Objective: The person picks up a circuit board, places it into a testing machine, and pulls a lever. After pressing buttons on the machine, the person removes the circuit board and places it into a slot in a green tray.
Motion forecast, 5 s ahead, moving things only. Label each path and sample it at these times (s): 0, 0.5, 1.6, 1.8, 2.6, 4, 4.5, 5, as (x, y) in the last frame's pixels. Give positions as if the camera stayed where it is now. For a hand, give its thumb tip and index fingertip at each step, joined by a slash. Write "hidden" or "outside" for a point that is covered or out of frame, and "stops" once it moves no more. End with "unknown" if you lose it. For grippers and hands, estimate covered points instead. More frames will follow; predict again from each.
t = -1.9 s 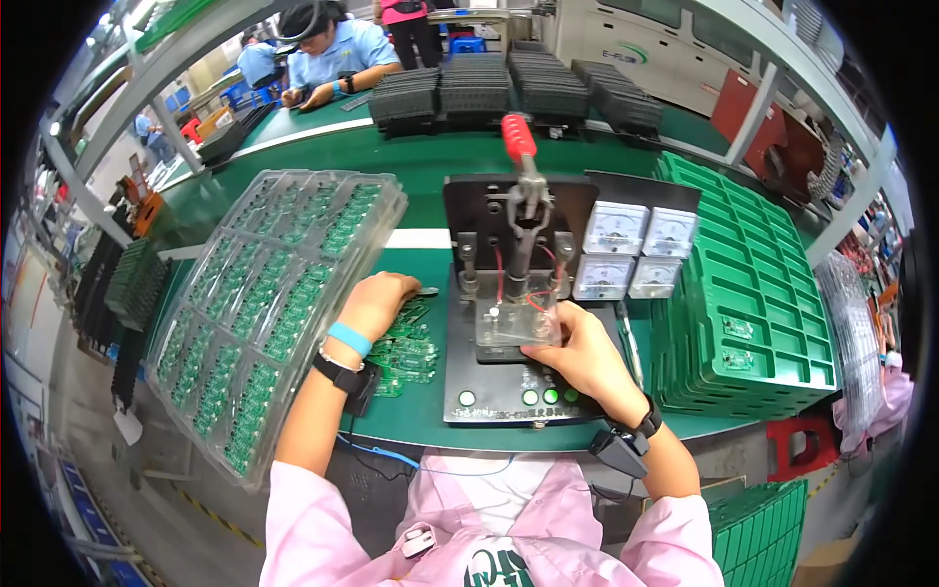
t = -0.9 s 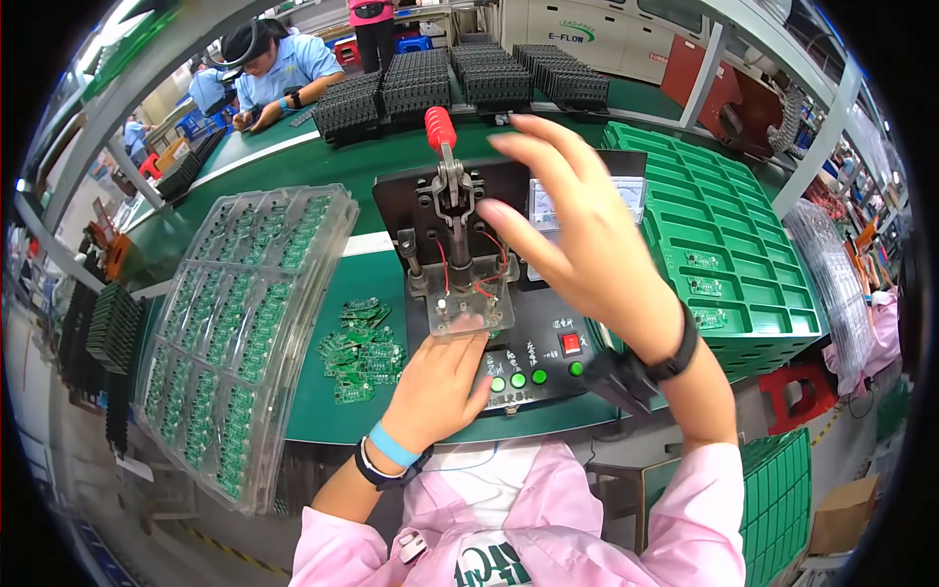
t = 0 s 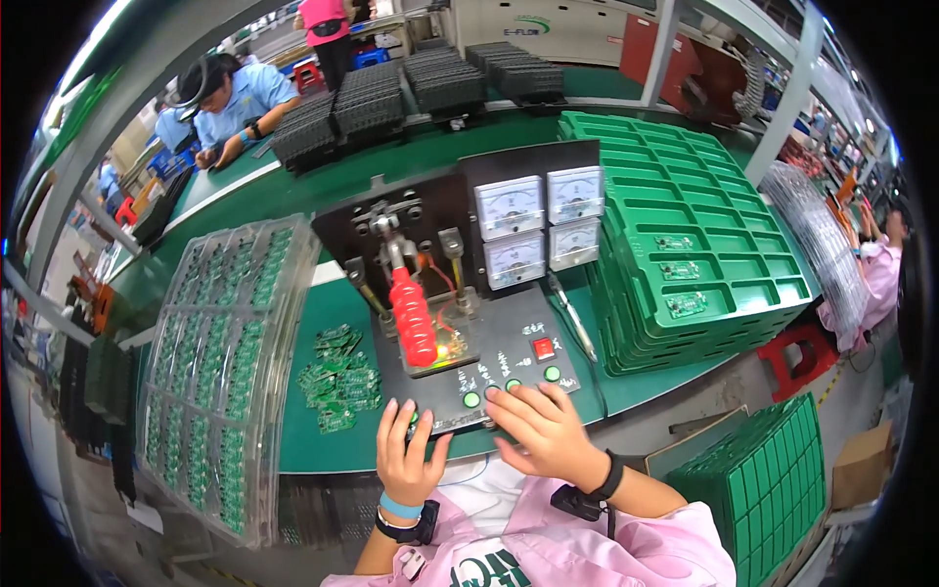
red-handled clamp lever: (412, 318) (412, 318) (412, 318) (412, 318) (412, 318) (412, 318) (412, 318) (375, 127)
small green circuit board: (440, 354) (440, 354) (440, 354) (440, 354) (587, 331) (651, 215) stops
small green circuit board: hidden hidden hidden (337, 338) (436, 346) (444, 350) stops
left hand: (443, 435)/(431, 414) (437, 436)/(425, 417) (405, 422)/(397, 408) (335, 346)/(334, 337) (452, 384)/(453, 355) (398, 413)/(373, 365) (408, 423)/(396, 343) (380, 395)/(361, 355)
right hand: (506, 435)/(493, 406) (495, 428)/(481, 404) (514, 239)/(517, 197) (484, 340)/(480, 322) (597, 337)/(604, 313) (500, 429)/(485, 404) (500, 420)/(490, 393) (378, 241)/(354, 165)

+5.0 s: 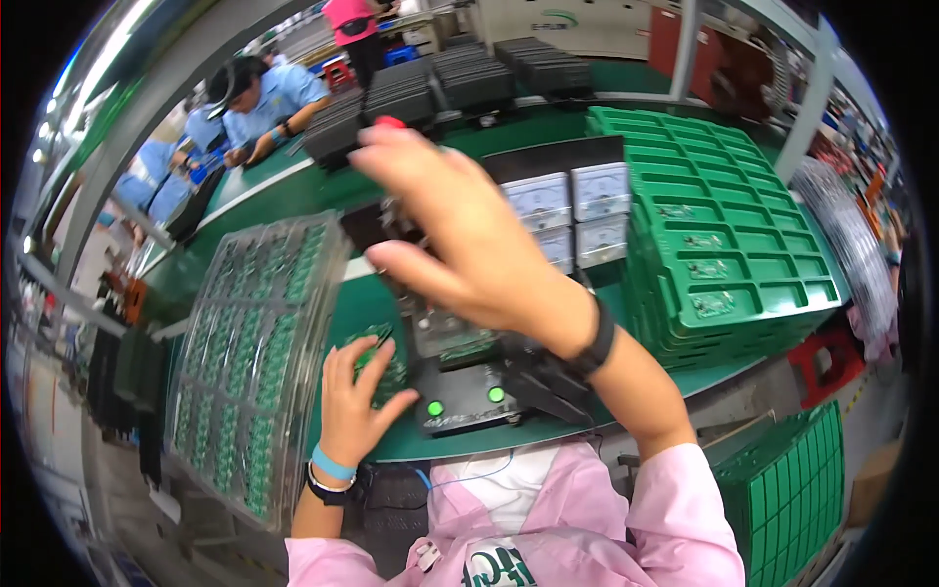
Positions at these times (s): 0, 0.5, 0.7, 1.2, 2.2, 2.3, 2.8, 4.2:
red-handled clamp lever: (389, 132) (387, 155) stops
small green circuit board: (467, 349) (459, 352) (477, 348) (783, 286) (773, 304) stops
small green circuit board: hidden (373, 337) (364, 331) (468, 351) (471, 346) (470, 346) (457, 350) (459, 352)
left hand: (403, 391)/(384, 351) (368, 338)/(368, 325) (366, 332)/(362, 318) (472, 384)/(482, 360) (479, 383)/(492, 348) (480, 382)/(492, 346) (514, 418)/(488, 351) (442, 232)/(339, 143)
right hand: (395, 242)/(368, 170) (481, 346)/(485, 325) (506, 347)/(517, 330) (797, 295)/(797, 282) (616, 390)/(611, 388) (604, 396)/(598, 394) (559, 410)/(556, 400) (567, 397)/(560, 390)

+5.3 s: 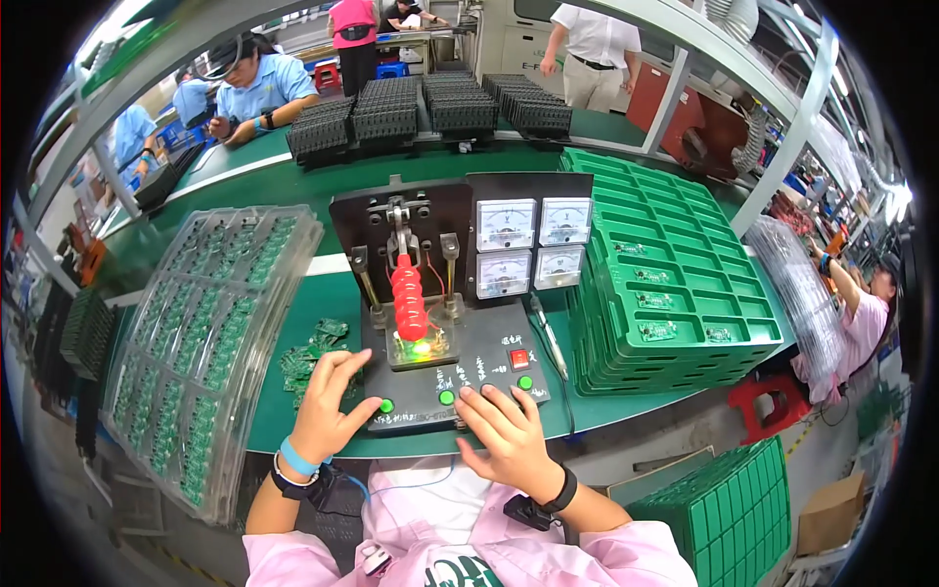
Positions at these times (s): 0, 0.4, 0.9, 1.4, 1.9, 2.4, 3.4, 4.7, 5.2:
red-handled clamp lever: (409, 298) (409, 298) (403, 113) (397, 153) (397, 153) (397, 153) (397, 153) (360, 240) (397, 153)
small green circuit board: (423, 351) (423, 351) (423, 351) (421, 351) (421, 348) (579, 357) (712, 306) stops
small green circuit board: hidden hidden hidden (339, 328) (359, 359) (431, 346) (423, 350) stops
left hand: (385, 408)/(371, 357) (396, 415)/(399, 331) (389, 402)/(376, 328) (334, 330)/(341, 315) (351, 364)/(360, 343) (432, 380)/(434, 355) (384, 381)/(393, 362) (389, 412)/(390, 335) (309, 364)/(305, 341)
right hand: (468, 437)/(461, 403) (471, 436)/(463, 406) (385, 215)/(374, 142) (442, 353)/(446, 333) (430, 348)/(448, 331) (581, 369)/(590, 351) (537, 415)/(523, 397) (379, 323)/(354, 303) (468, 328)/(466, 315)

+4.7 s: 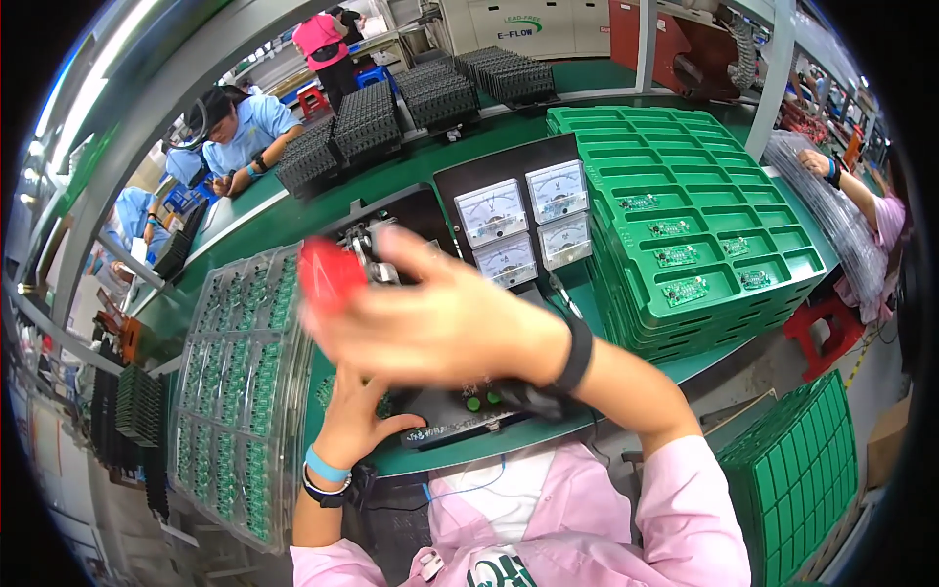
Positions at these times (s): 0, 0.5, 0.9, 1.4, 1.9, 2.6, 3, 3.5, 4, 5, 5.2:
red-handled clamp lever: (332, 279) (337, 186) stops
small green circuit board: (435, 361) (435, 361) (449, 357) (733, 213) (723, 220) stops
small green circuit board: hidden hidden (353, 371) (430, 401) (431, 350) (440, 362) (440, 362) (440, 362) (440, 362) (444, 364) (482, 352)
small green circuit board: hidden hidden hidden hidden hidden hidden hidden hidden hidden (381, 399) (427, 379)
left hand: (422, 424)/(404, 352) (342, 393)/(333, 372) (346, 384)/(349, 370) (423, 412)/(432, 382) (471, 402)/(454, 350) (419, 418)/(405, 388) (413, 412)/(394, 370) (422, 424)/(410, 352) (356, 408)/(344, 383) (371, 405)/(379, 389) (411, 397)/(422, 376)
right hand: (374, 352)/(341, 341) (478, 327)/(475, 314) (469, 350)/(476, 331) (745, 214)/(745, 201) (567, 303)/(558, 277) (511, 407)/(487, 382) (513, 435)/(492, 407) (505, 433)/(486, 413) (440, 249)/(421, 199) (463, 352)/(468, 331) (493, 343)/(504, 329)

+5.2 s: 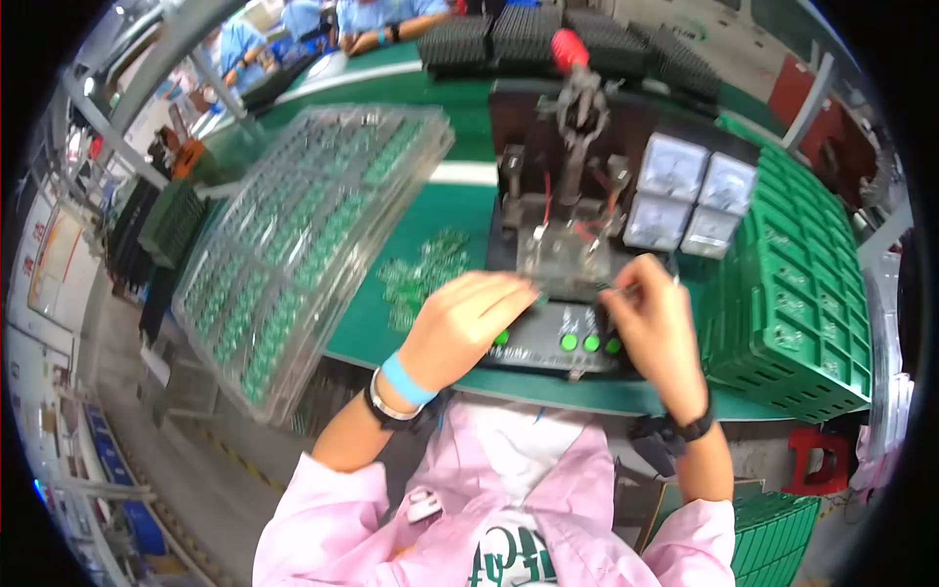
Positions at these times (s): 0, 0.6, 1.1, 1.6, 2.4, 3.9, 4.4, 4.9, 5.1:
red-handled clamp lever: (569, 51) (569, 51) (569, 51) (555, 39) (568, 56) stops
small green circuit board: (602, 298) (692, 369) (850, 308) (824, 268) (829, 278) stops
small green circuit board: (531, 298) (554, 281) (538, 277) (560, 281) (560, 281) (550, 283) (673, 331) (832, 275) (841, 248)
small green circuit board: hidden hidden hidden hidden hidden (407, 273) (541, 270) stops
left hand: (507, 309)/(534, 292) (557, 327)/(568, 295) (566, 367)/(563, 302) (624, 151)/(577, 31) (491, 340)/(493, 276) (395, 277)/(405, 264) (543, 313)/(557, 271) (571, 368)/(553, 281) (570, 383)/(552, 284)
right hand: (608, 294)/(627, 286) (698, 390)/(713, 372) (863, 315)/(869, 300) (822, 275)/(825, 257) (572, 392)/(575, 354) (568, 283)/(585, 269) (673, 355)/(687, 341) (840, 285)/(841, 273) (849, 246)/(848, 236)

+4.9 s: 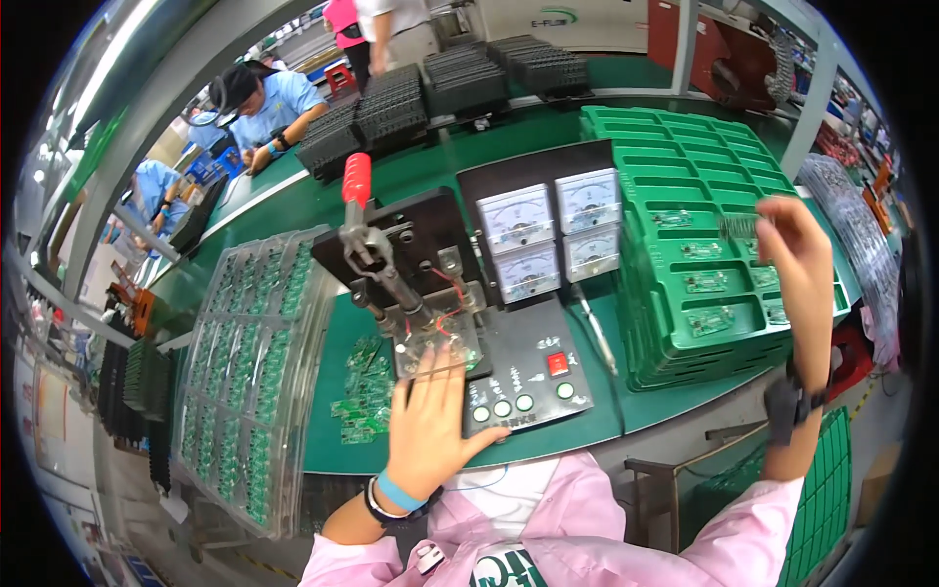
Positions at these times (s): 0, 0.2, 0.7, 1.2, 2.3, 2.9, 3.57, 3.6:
red-handled clamp lever: (357, 179) (357, 179) (366, 154) (461, 308) (376, 165) stops
small green circuit board: (741, 226) (754, 175) (743, 187) (725, 206) stops
small green circuit board: (445, 361) (439, 360) (451, 369) (451, 369) (451, 369) (452, 369) (591, 395) (600, 388)
small green circuit board: hidden hidden hidden hidden hidden (402, 420) (466, 351) (465, 351)
left hand: (501, 426)/(455, 358) (504, 441)/(451, 364) (450, 279)/(362, 179) (443, 449)/(415, 391) (405, 416)/(383, 367) (397, 429)/(402, 416) (476, 394)/(472, 359) (477, 395)/(472, 358)
right hand: (758, 227)/(756, 212) (763, 166)/(758, 156) (730, 212)/(725, 196) (529, 441)/(509, 425) (365, 236)/(341, 158) (479, 357)/(486, 340) (619, 387)/(631, 374) (630, 383)/(643, 368)

